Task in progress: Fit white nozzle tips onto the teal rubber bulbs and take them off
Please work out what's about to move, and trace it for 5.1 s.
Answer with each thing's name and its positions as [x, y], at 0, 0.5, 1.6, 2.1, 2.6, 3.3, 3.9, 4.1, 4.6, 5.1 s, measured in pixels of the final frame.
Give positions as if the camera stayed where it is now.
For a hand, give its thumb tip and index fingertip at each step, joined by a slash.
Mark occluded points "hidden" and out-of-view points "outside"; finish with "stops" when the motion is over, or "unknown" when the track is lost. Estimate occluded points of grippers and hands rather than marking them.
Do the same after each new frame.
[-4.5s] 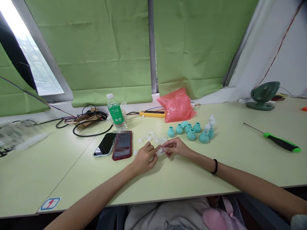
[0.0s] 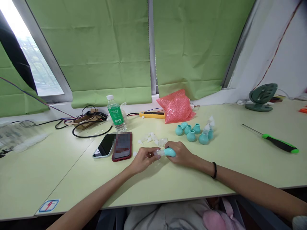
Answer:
teal rubber bulb: [170, 153] [169, 154] [171, 156] [175, 140] [171, 148] [171, 150] [170, 154] [171, 152] [171, 154] [167, 148]
clear plastic nozzle base: [161, 153] [161, 155] [165, 157] [167, 138] [164, 147] [163, 148] [163, 154] [163, 151] [164, 154] [160, 142]
white nozzle tip: hidden hidden hidden [157, 157] [155, 159] [157, 148] [158, 154] [158, 151] [159, 154] [155, 138]
left hand: [161, 156]/[162, 153] [160, 159]/[162, 151] [160, 166]/[168, 159] [156, 153]/[161, 146] [156, 161]/[158, 159] [158, 152]/[157, 146] [157, 155]/[160, 152] [157, 152]/[159, 150] [158, 156]/[162, 154] [161, 140]/[162, 136]
right hand: [169, 153]/[166, 151] [170, 155]/[166, 154] [172, 163]/[167, 160] [171, 144]/[171, 141] [169, 152]/[166, 149] [168, 152]/[167, 151] [168, 155]/[167, 154] [167, 154]/[167, 154] [167, 160]/[168, 159] [160, 155]/[160, 148]

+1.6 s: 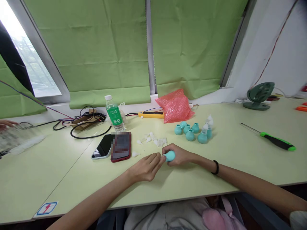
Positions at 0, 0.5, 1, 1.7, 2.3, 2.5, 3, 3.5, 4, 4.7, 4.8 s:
teal rubber bulb: [170, 156] [174, 139] [170, 148] [170, 149] [169, 154] [170, 152] [170, 153] [165, 148] [160, 125] stops
clear plastic nozzle base: [164, 157] [166, 138] [162, 146] [162, 148] [162, 154] [162, 151] [163, 154] [159, 142] [159, 119] stops
white nozzle tip: hidden [156, 157] [154, 159] [155, 148] [157, 154] [157, 151] [158, 154] [153, 138] [157, 127] [160, 116] [160, 116]
left hand: [159, 166]/[167, 159] [155, 153]/[160, 146] [155, 161]/[157, 159] [157, 152]/[156, 146] [156, 155]/[159, 152] [155, 152]/[158, 150] [157, 156]/[161, 154] [159, 140]/[160, 136] [161, 118]/[159, 116] [157, 140]/[161, 138] [154, 145]/[156, 142]
right hand: [171, 163]/[166, 160] [170, 143]/[170, 141] [168, 151]/[165, 149] [167, 152]/[166, 151] [167, 155]/[166, 154] [166, 154]/[166, 153] [166, 160]/[167, 159] [159, 155]/[159, 148] [162, 156]/[162, 155] [165, 149]/[160, 141] [165, 147]/[162, 141]

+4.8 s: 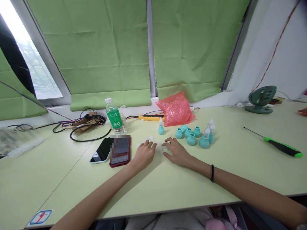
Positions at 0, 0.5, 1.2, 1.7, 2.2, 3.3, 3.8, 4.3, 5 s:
left hand: [154, 150]/[157, 146] [143, 158]/[146, 158] [150, 156]/[153, 157] [158, 153]/[159, 152] [162, 155]/[163, 153] [163, 155]/[166, 149] [163, 158]/[166, 147] [162, 157]/[165, 149] [164, 160]/[165, 156]
right hand: [166, 152]/[162, 146] [167, 154]/[160, 145] [167, 152]/[164, 152] [166, 151]/[166, 154] [167, 153]/[168, 157] [167, 153]/[168, 158] [168, 152]/[169, 157] [167, 153]/[169, 159] [166, 157]/[171, 163]

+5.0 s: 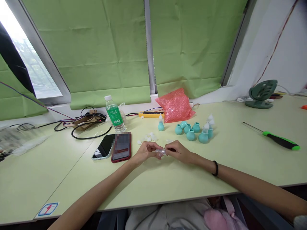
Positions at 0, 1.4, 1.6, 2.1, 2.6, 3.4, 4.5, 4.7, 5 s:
teal rubber bulb: [178, 130] [178, 130] [178, 130] [178, 131] [169, 142] [170, 147] [172, 153] [170, 147] [176, 148]
clear plastic nozzle base: [162, 152] [150, 143] [150, 142] [154, 145] [157, 143] [159, 146] [165, 155] [163, 146] [168, 145]
left hand: [163, 155]/[164, 151] [152, 137]/[155, 136] [154, 139]/[155, 138] [156, 140]/[160, 137] [156, 140]/[155, 138] [162, 150]/[160, 146] [162, 158]/[167, 155] [159, 150]/[163, 140] [152, 148]/[156, 144]
right hand: [165, 152]/[170, 157] [170, 144]/[166, 141] [171, 138]/[168, 130] [177, 132]/[175, 125] [166, 144]/[165, 135] [169, 148]/[166, 145] [170, 161]/[167, 159] [164, 153]/[165, 150] [168, 149]/[169, 151]

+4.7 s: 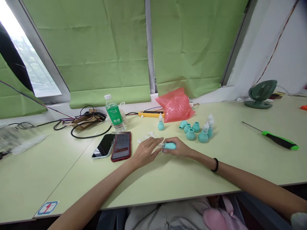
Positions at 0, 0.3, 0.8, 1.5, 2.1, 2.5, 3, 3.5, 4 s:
teal rubber bulb: [170, 146] [176, 148] [171, 147] [170, 149] [170, 148] [171, 146] [175, 132] stops
clear plastic nozzle base: [163, 146] [168, 144] [163, 144] [162, 145] [162, 145] [162, 142] [175, 125] stops
white nozzle tip: hidden hidden [152, 136] [157, 142] [158, 143] [158, 140] [174, 122] stops
left hand: [159, 149]/[164, 140] [152, 147]/[156, 143] [154, 139]/[155, 136] [156, 142]/[155, 142] [156, 143]/[155, 144] [158, 141]/[159, 140] [150, 158]/[145, 154] [153, 151]/[160, 147] [165, 160]/[170, 156]
right hand: [165, 152]/[165, 150] [169, 148]/[170, 151] [167, 148]/[165, 146] [164, 150]/[166, 150] [162, 151]/[166, 152] [162, 148]/[162, 146] [175, 128]/[175, 125] [177, 128]/[181, 116] [169, 146]/[165, 146]

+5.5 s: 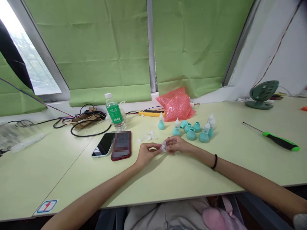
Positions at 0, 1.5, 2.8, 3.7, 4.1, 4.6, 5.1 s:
teal rubber bulb: [191, 134] [191, 134] [191, 134] [191, 134] [190, 135] [188, 136] [171, 141]
clear plastic nozzle base: [164, 147] [163, 146] [165, 144] [160, 147] [158, 147] [158, 144] [157, 143]
left hand: [163, 150]/[163, 147] [161, 148]/[160, 146] [162, 153]/[166, 142] [164, 149]/[161, 138] [163, 149]/[161, 143] [162, 147]/[161, 141] [161, 147]/[157, 141]
right hand: [165, 150]/[164, 146] [165, 150]/[164, 144] [166, 145]/[164, 145] [165, 150]/[159, 140] [183, 131]/[189, 132] [189, 137]/[188, 133] [172, 146]/[171, 142]

